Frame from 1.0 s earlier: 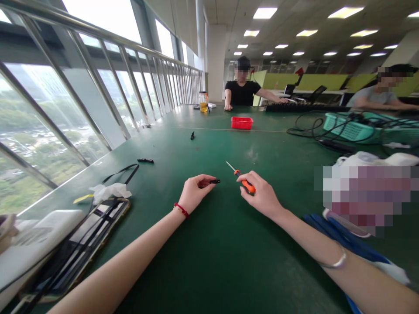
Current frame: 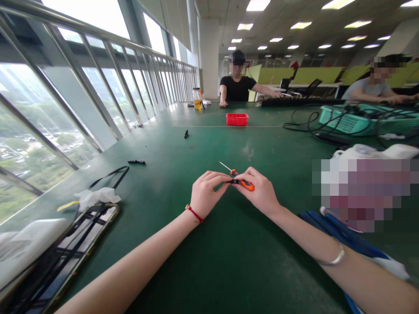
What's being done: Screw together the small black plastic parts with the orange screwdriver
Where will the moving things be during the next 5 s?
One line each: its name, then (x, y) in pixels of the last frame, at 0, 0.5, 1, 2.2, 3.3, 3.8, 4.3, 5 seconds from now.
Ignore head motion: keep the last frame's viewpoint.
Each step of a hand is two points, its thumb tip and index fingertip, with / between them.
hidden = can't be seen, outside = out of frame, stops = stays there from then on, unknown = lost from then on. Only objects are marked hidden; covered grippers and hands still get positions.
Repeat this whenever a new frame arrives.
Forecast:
small black plastic part: (234, 181) (233, 188) (234, 190) (232, 191) (232, 190) (231, 190) (233, 188) (233, 183)
left hand: (230, 183)/(234, 182) (228, 190)/(229, 189) (227, 191)/(229, 193) (228, 193)/(228, 192) (225, 192)/(227, 192) (224, 191)/(228, 191) (227, 191)/(233, 189) (229, 185)/(229, 185)
right hand: (234, 184)/(233, 182) (234, 188)/(233, 187) (233, 192)/(232, 189) (232, 194)/(232, 191) (232, 193)/(232, 191) (233, 193)/(232, 191) (236, 193)/(232, 188) (238, 185)/(235, 181)

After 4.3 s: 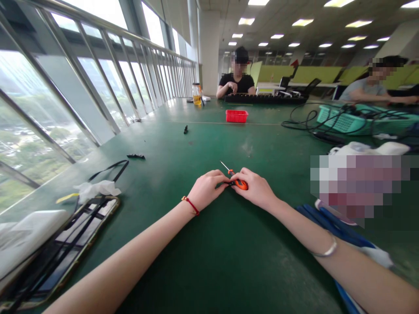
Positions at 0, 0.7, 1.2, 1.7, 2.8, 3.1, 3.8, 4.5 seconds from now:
orange and black screwdriver: (235, 178) (242, 171) (237, 173) (238, 175) (254, 152) (249, 159) stops
left hand: (226, 185)/(232, 183) (228, 179)/(228, 179) (226, 182)/(227, 182) (226, 184)/(227, 185) (221, 186)/(223, 185) stops
right hand: (234, 187)/(231, 182) (237, 179)/(234, 176) (237, 183)/(233, 179) (237, 185)/(234, 183) (250, 137)/(256, 147) (247, 147)/(251, 157) (248, 146)/(253, 156) (245, 144)/(249, 150)

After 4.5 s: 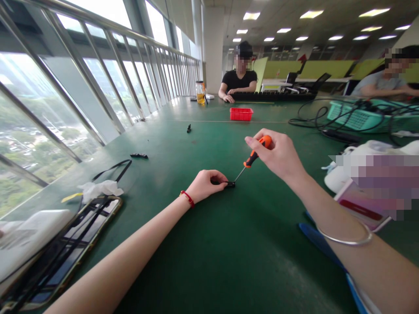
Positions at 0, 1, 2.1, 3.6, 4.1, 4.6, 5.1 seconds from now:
orange and black screwdriver: (253, 157) (239, 166) (253, 160) (249, 164) (249, 164) (260, 141) (267, 154)
small black plastic part: (230, 184) (229, 186) (232, 185) (153, 179) (153, 179) (200, 179) (233, 183)
left hand: (227, 186)/(227, 185) (224, 176)/(223, 175) (231, 190)/(232, 190) (151, 179)/(148, 179) (152, 180)/(148, 178) (199, 181)/(200, 179) (230, 185)/(233, 184)
right hand: (251, 143)/(255, 149) (233, 175)/(233, 171) (248, 161)/(246, 164) (246, 166)/(243, 167) (246, 167)/(243, 167) (265, 135)/(256, 139) (264, 134)/(268, 151)

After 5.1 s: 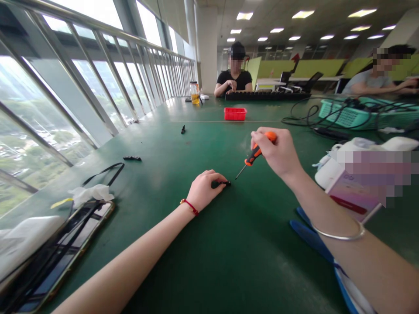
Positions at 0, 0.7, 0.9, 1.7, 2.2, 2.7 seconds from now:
orange and black screwdriver: (255, 154) (246, 161) stops
right hand: (252, 135)/(256, 151) (243, 143)/(247, 159) (242, 144)/(246, 159) (239, 146)/(245, 153) (239, 149)/(245, 154) (236, 151)/(241, 154)

